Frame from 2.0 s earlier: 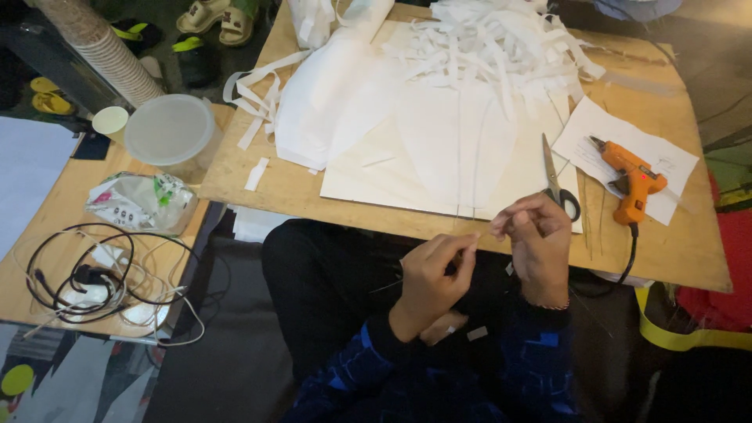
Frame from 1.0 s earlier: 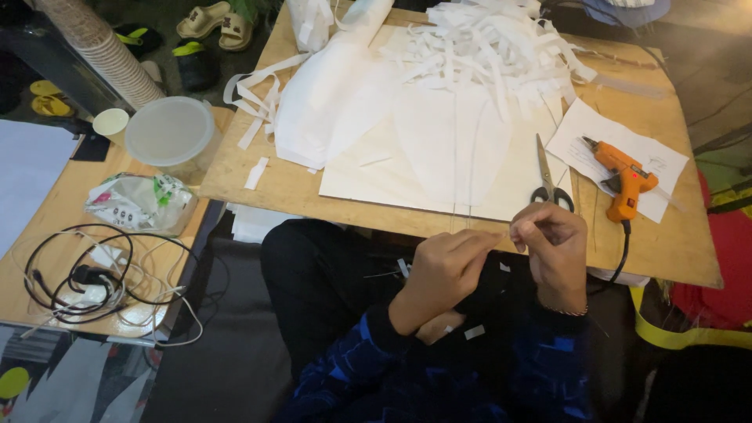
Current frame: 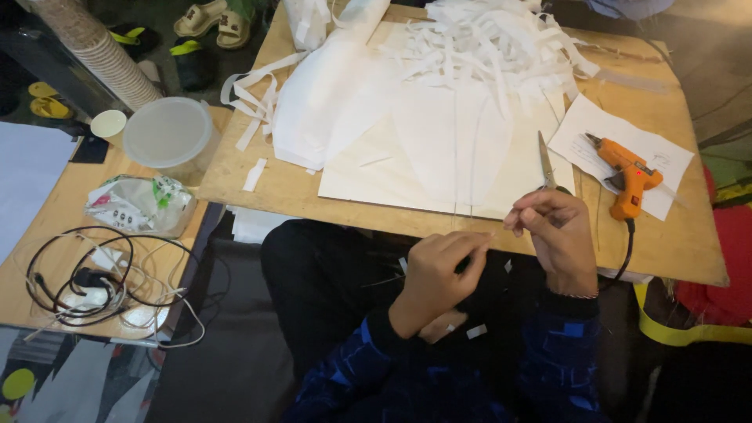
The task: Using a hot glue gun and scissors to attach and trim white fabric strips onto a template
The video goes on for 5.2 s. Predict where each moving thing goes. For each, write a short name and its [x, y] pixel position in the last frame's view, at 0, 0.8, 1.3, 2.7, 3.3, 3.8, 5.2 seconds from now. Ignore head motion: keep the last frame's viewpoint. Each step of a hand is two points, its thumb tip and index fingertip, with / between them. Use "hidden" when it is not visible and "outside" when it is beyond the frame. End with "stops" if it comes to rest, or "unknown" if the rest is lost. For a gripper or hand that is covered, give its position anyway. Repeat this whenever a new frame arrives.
thin wire: [489, 235] [483, 222] [470, 212] [463, 168] [451, 166] [436, 158] [445, 172]
left hand: [488, 242]/[496, 239] [483, 227]/[485, 230] [472, 215]/[475, 221] [433, 113]/[423, 94] [436, 149]/[436, 127] [434, 155]/[436, 134] [450, 145]/[443, 135]
right hand: [522, 211]/[517, 205] [502, 192]/[500, 187] [483, 180]/[482, 173] [471, 249]/[470, 245] [453, 238]/[454, 232] [433, 236]/[435, 230] [438, 246]/[444, 229]

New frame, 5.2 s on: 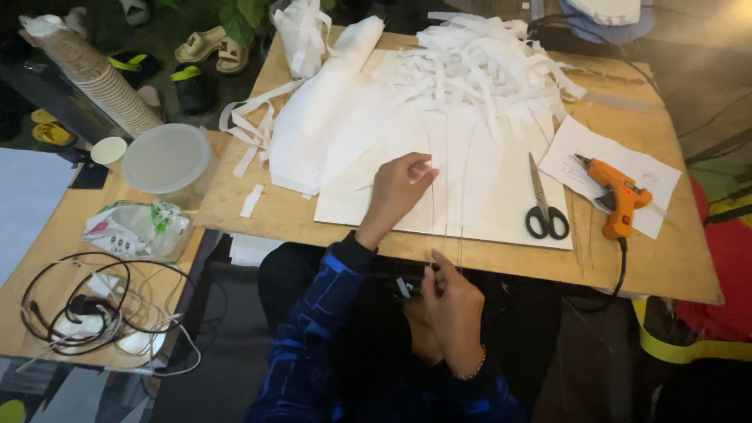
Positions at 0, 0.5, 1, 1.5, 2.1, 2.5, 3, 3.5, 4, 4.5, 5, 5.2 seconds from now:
thin wire: [432, 197] [486, 246] [487, 265] [483, 264] [479, 263] [478, 267] [477, 276] [476, 278] [474, 273] [471, 270] [429, 164] [436, 172]
left hand: [436, 171]/[430, 161] [479, 256]/[492, 241] [477, 280]/[484, 274] [474, 280]/[477, 275] [477, 277]/[474, 273] [477, 287]/[475, 279] [466, 304]/[466, 300] [461, 302]/[463, 303] [462, 296]/[465, 297] [458, 295]/[462, 295] [432, 221]/[437, 217] [440, 220]/[443, 218]
right hand: [428, 271]/[433, 253] [516, 231]/[511, 208] [501, 235]/[500, 226] [503, 221]/[501, 211] [501, 210]/[492, 206] [501, 211]/[493, 211] [503, 219]/[495, 218] [509, 209]/[501, 207] [520, 197]/[511, 198] [514, 202]/[512, 199] [448, 270]/[446, 258] [433, 287]/[428, 277]

